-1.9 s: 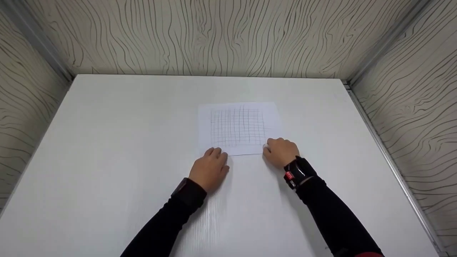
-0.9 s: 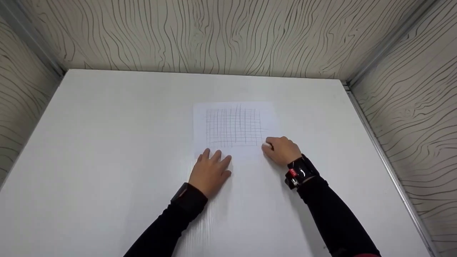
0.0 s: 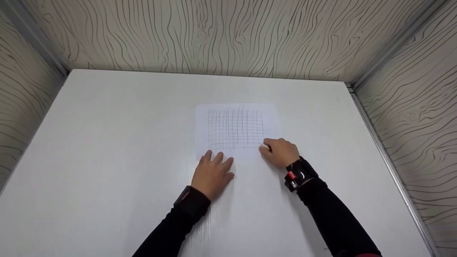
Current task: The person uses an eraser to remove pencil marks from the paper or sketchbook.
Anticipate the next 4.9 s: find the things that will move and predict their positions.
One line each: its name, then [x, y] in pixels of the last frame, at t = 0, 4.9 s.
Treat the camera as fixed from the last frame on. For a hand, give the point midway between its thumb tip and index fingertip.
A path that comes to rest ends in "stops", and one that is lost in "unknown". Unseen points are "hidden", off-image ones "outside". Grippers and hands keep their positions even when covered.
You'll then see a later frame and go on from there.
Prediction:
small white eraser: [264, 146] [270, 138]

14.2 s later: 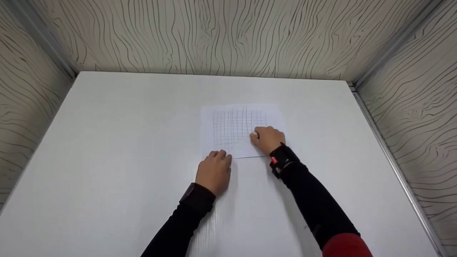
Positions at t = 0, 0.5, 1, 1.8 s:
white paper with pencil grid: [243, 130] [243, 130] [243, 130] [253, 133]
small white eraser: [254, 134] [252, 137] [236, 144] [256, 142]
right hand: [259, 145] [258, 147] [247, 152] [263, 152]

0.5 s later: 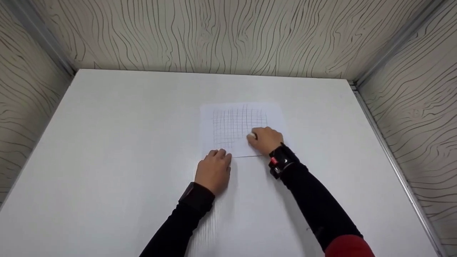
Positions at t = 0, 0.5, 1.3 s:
white paper with pencil grid: [243, 128] [244, 128] [253, 132]
small white eraser: [252, 136] [236, 143] [257, 141]
right hand: [258, 146] [247, 150] [264, 151]

